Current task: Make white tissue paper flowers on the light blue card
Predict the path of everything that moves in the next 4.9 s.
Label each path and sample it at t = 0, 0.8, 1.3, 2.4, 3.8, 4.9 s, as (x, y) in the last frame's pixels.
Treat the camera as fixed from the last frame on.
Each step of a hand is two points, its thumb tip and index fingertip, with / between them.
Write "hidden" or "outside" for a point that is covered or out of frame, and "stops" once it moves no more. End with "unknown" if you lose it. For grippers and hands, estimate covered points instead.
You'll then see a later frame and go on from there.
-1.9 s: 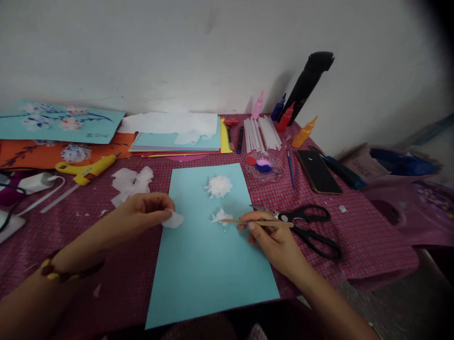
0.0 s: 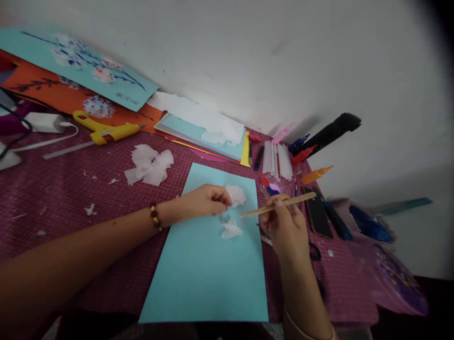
flat wooden stick: (279, 205) (268, 202) hidden (261, 222) (282, 233) (300, 251)
small white tissue square: hidden hidden (156, 172) (232, 244) (222, 249) (234, 233)
left hand: (224, 209)/(230, 208) (141, 174)/(134, 176) (158, 176)/(151, 179) (227, 239)/(224, 244) (219, 241)/(221, 251) (229, 228)/(231, 232)
right hand: (271, 200)/(266, 206) (262, 198)/(257, 203) unknown

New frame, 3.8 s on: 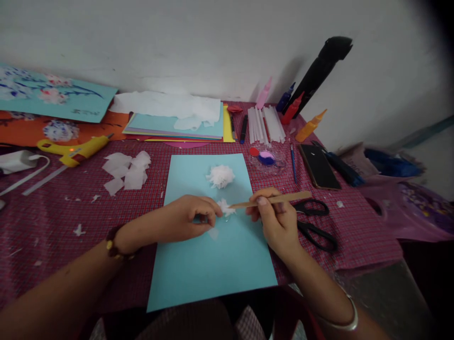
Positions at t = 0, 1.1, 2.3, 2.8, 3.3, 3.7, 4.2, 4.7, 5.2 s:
flat wooden stick: (270, 200) (290, 214) (282, 199) (270, 196) (256, 192) (228, 207) (269, 219) (263, 223) (264, 218)
small white tissue square: (214, 232) (228, 214) hidden hidden hidden hidden hidden hidden hidden
small white tissue square: hidden hidden hidden hidden (129, 193) (210, 212) (207, 185) (206, 192) (208, 210)
left hand: (209, 226)/(213, 234) (221, 210)/(224, 213) (106, 165)/(104, 178) (111, 196)/(114, 199) (121, 196)/(123, 203) (204, 200)/(206, 215) (201, 181)/(199, 186) (203, 189)/(200, 193) (204, 208)/(202, 211)
right hand: (256, 198)/(249, 203) (268, 209)/(260, 215) (273, 198)/(268, 199) unknown

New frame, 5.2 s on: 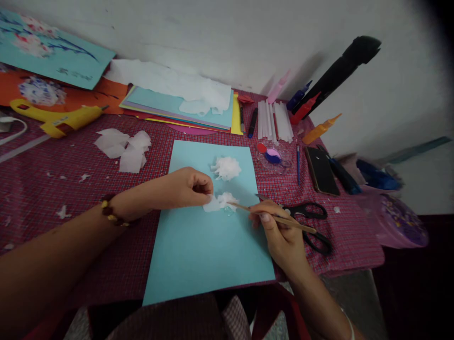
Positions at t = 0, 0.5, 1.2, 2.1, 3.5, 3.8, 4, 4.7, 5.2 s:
flat wooden stick: (272, 217) (285, 217) (277, 230) (289, 215) (280, 214) (271, 213) (264, 212) (253, 209) (237, 219)
small white tissue square: (212, 203) (227, 206) (226, 209) hidden hidden hidden hidden hidden hidden
small white tissue square: hidden hidden hidden hidden hidden (136, 161) (184, 197) (202, 231) (208, 224)
small white tissue square: hidden hidden hidden hidden hidden (137, 163) (183, 199) (202, 234) (201, 234)
left hand: (208, 200)/(206, 204) (224, 204)/(225, 205) (227, 201)/(228, 201) (215, 203)/(215, 206) (127, 174)/(136, 176) (131, 166)/(131, 173) (176, 198)/(174, 203) (203, 235)/(200, 213) (199, 236)/(200, 220)
right hand: (262, 214)/(250, 213) (275, 211)/(263, 210) (261, 224)/(250, 226) (290, 209)/(280, 215) (274, 208)/(261, 216) unknown

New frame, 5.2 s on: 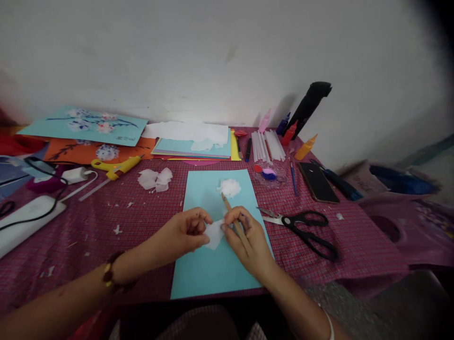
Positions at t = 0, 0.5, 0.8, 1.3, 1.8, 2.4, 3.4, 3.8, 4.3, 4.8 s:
flat wooden stick: (236, 223) (268, 214) (281, 218) (266, 217) (264, 214) (280, 224) (283, 225) (273, 231) (264, 232) (278, 233)
small white tissue square: (216, 230) (231, 208) (232, 190) (223, 200) (230, 216) (236, 220) hidden hidden hidden hidden
small white tissue square: (212, 238) (206, 236) (206, 236) (206, 236) (206, 236) (206, 236) (203, 236) (206, 231) (220, 220) (231, 220)
left hand: (211, 239)/(211, 228) (231, 208)/(225, 213) (231, 194)/(226, 197) (225, 202)/(222, 203) (229, 223)/(225, 226) (234, 218)/(235, 221) (197, 230)/(209, 223) (197, 226)/(203, 228) (216, 221)/(228, 210) (224, 219)/(233, 215)
right hand: (225, 225)/(228, 225) (255, 212)/(253, 208) (273, 211)/(263, 216) (257, 213)/(252, 220) (256, 211)/(250, 212) (269, 217)/(263, 225) (271, 220)/(263, 225) (261, 227)/(255, 234) (253, 230)/(245, 232) (265, 228)/(257, 232)

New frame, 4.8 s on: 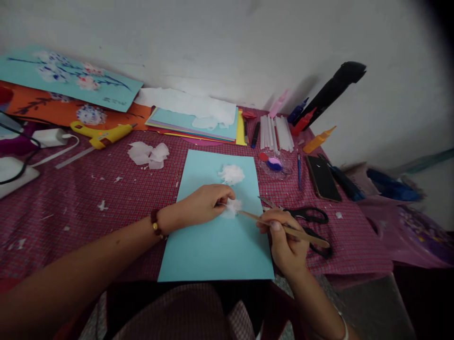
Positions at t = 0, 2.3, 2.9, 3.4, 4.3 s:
flat wooden stick: (284, 228) hidden (284, 216) (272, 214) (286, 216)
small white tissue square: hidden hidden (225, 195) (222, 198) (233, 212)
left hand: (223, 206)/(233, 203) (163, 168)/(155, 168) (226, 196)/(216, 196) (223, 199)/(222, 203) (227, 211)/(226, 217)

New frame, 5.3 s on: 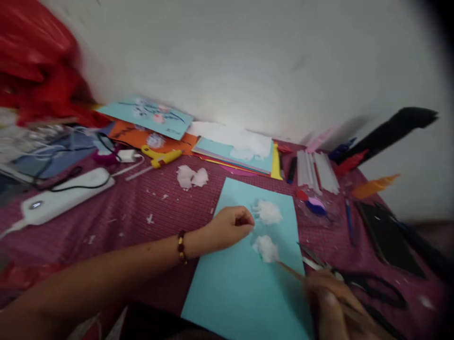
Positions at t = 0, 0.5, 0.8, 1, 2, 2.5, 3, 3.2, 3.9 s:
flat wooden stick: (333, 301) hidden hidden hidden (319, 299) (318, 290) (321, 297) (329, 295) (310, 279)
small white tissue square: hidden hidden (186, 168) (201, 177) (248, 252) (247, 261) (246, 257) stops
left hand: (247, 227)/(248, 228) (206, 179)/(199, 177) (192, 168)/(188, 173) (202, 178)/(199, 180) (249, 255)/(245, 254) (248, 262)/(245, 263) (249, 257)/(246, 258) stops

